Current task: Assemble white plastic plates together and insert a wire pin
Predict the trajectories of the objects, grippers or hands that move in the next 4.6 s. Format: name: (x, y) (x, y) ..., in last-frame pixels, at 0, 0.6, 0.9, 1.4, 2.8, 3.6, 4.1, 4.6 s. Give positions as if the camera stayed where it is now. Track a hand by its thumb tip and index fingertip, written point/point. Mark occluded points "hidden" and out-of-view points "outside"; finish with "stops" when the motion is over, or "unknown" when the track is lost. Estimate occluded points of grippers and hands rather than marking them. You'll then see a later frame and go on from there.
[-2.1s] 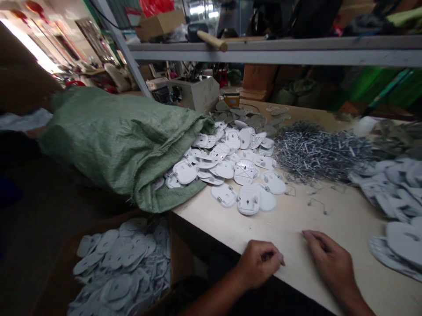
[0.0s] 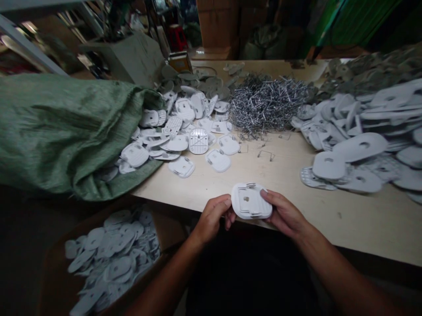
white ribbed plastic plate with hinge brackets: (251, 201) (249, 208) (253, 195) (224, 193) (213, 190) (230, 205) (214, 209) (222, 212)
smooth white plastic plate with hole: (361, 147) (361, 147) (361, 147) (361, 147) (355, 146) (293, 190) (276, 184) (273, 189)
left hand: (232, 199)/(235, 215) (235, 205)/(236, 216) (247, 215)/(243, 199) (219, 185)/(233, 177) (209, 185)/(216, 175) (226, 194)/(242, 187) (209, 203)/(226, 189) (215, 204)/(241, 193)
right hand: (259, 191)/(249, 195) (259, 195)/(248, 200) (263, 189)/(251, 189) (243, 201)/(234, 211) (366, 144)/(376, 139) (302, 179)/(293, 171) (269, 191)/(276, 167) (269, 202)/(271, 173)

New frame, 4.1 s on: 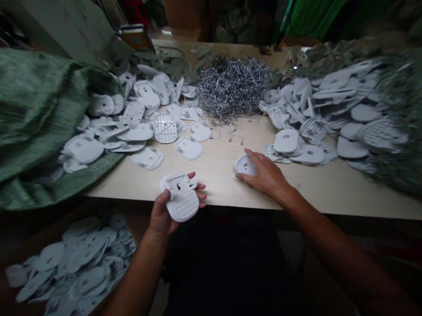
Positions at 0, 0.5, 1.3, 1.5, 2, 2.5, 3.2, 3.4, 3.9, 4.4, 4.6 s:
white ribbed plastic plate with hinge brackets: (180, 197) (188, 197) (194, 191) (197, 189) (192, 194) (197, 194) (206, 185) (198, 180) (212, 179) (218, 180) (218, 180)
smooth white plastic plate with hole: (245, 166) (242, 171) (221, 186) (216, 188) (211, 190) (212, 191) (215, 181) (203, 172) (213, 171) (218, 169) (218, 169)
bent metal wire pin: (237, 137) (237, 137) (237, 137) (237, 137) (237, 137) (237, 137) (237, 137) (237, 137) (238, 148) (234, 201) (227, 204)
left hand: (170, 190)/(194, 175) (175, 189)/(208, 176) (197, 188)/(205, 170) (204, 190)/(206, 169) (183, 173)/(204, 167) (185, 176)/(205, 171) (210, 180)/(207, 168) (197, 180)/(195, 165) (211, 185)/(209, 160) (227, 199)/(228, 195) (223, 201)/(223, 206)
right hand: (239, 173)/(244, 150) (240, 184)/(240, 155) (218, 203)/(218, 167) (211, 212)/(219, 166) (204, 217)/(215, 166) (205, 221)/(215, 167) (224, 190)/(208, 165) (233, 158)/(234, 138) (244, 148)/(242, 150) (242, 194)/(244, 198) (235, 193)/(233, 195)

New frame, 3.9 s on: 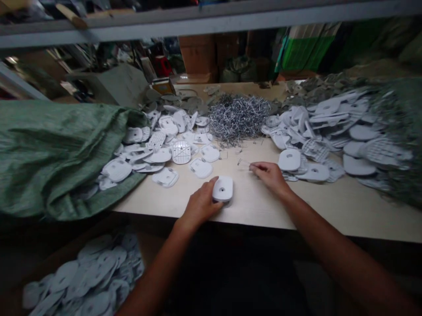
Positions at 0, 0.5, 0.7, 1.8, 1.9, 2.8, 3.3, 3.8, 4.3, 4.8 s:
white ribbed plastic plate with hinge brackets: (222, 196) (227, 196) (227, 196) (227, 196) (227, 196) (232, 201) (234, 200) (235, 198) (238, 199) (254, 199)
smooth white plastic plate with hole: (223, 188) (228, 185) (228, 185) (228, 185) (228, 185) (233, 190) (234, 192) (235, 191) (237, 191) (250, 184)
bent metal wire pin: (245, 166) (242, 215) (235, 218) (226, 214) (226, 214) (232, 212) (236, 206) (243, 202) (250, 198) (256, 194)
left hand: (221, 201)/(219, 177) (236, 213)/(237, 210) (232, 215)/(232, 221) (224, 210)/(223, 215) (225, 209)/(224, 214) (229, 208)/(233, 193) (224, 203)/(231, 195) (230, 201)/(231, 194) (234, 201)/(231, 194) (252, 191)/(243, 185)
right hand: (251, 166)/(249, 168) (250, 208)/(252, 214) (243, 207)/(241, 211) (231, 206)/(233, 209) (231, 205)/(233, 209) (240, 204)/(245, 202) (244, 204)/(245, 193) (245, 197)/(238, 189) (249, 198)/(240, 189) (260, 189)/(255, 186)

